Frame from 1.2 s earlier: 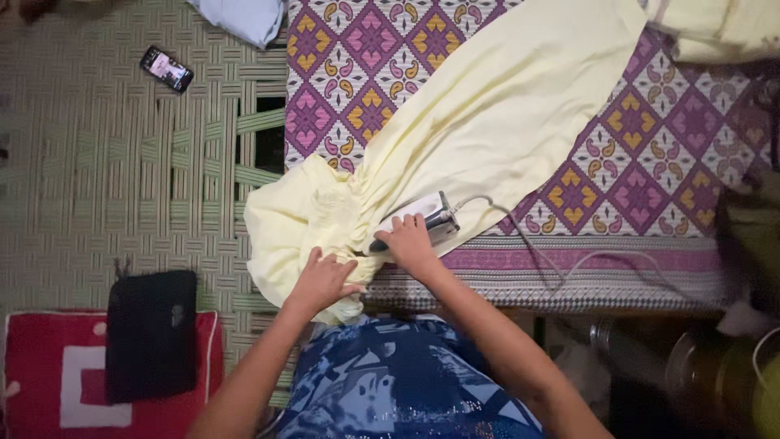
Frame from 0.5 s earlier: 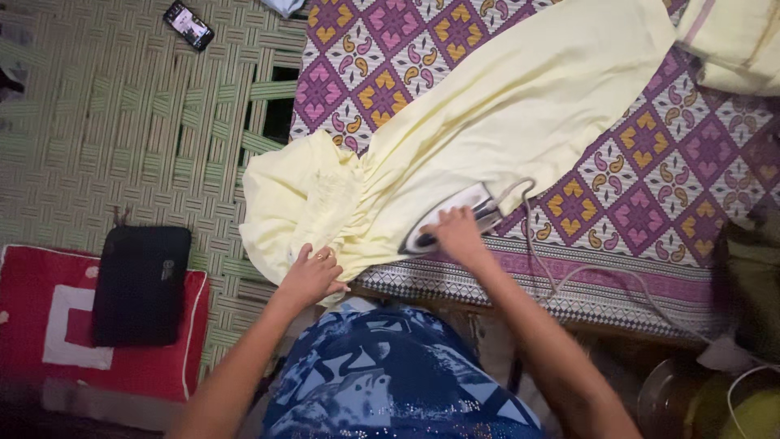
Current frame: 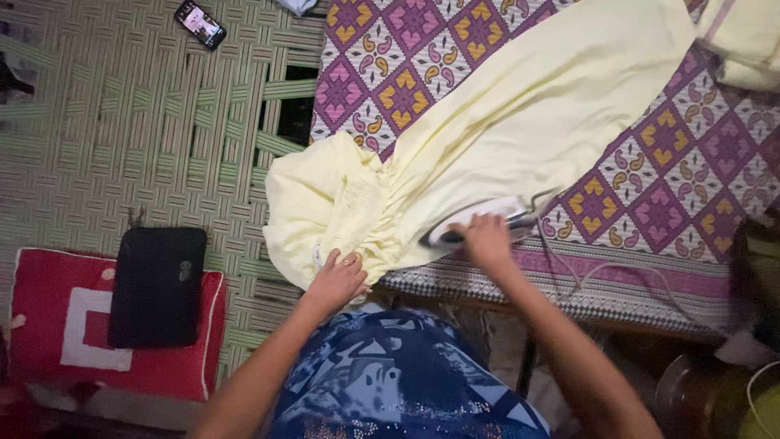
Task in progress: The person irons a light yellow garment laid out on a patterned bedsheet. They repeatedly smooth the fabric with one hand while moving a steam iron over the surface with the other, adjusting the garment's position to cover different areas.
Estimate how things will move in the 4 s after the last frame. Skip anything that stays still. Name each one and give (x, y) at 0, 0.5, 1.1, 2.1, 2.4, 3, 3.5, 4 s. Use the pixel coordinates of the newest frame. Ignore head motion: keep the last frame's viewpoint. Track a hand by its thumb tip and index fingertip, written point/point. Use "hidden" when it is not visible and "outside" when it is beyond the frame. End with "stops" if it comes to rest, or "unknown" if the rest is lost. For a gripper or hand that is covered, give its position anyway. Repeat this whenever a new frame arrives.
white and black corded iron: (480, 226) (444, 236) (439, 266) (413, 239) (404, 217) (403, 228) (434, 238) (495, 182)
light yellow garment: (475, 149) (462, 152) (462, 168) (465, 163) (460, 161) stops
left hand: (366, 290)/(359, 277) (369, 240)/(358, 211) (354, 186)/(338, 179) (364, 231)/(353, 224) (350, 226)/(345, 222) (350, 225)/(348, 219) (352, 228)/(348, 222) (351, 234)/(349, 231)
right hand: (470, 237)/(453, 226) (425, 227)/(440, 207) (426, 260)/(444, 244) (400, 226)/(419, 215) (392, 202)/(410, 190) (385, 210)/(405, 198) (431, 225)/(452, 213) (506, 161)/(526, 162)

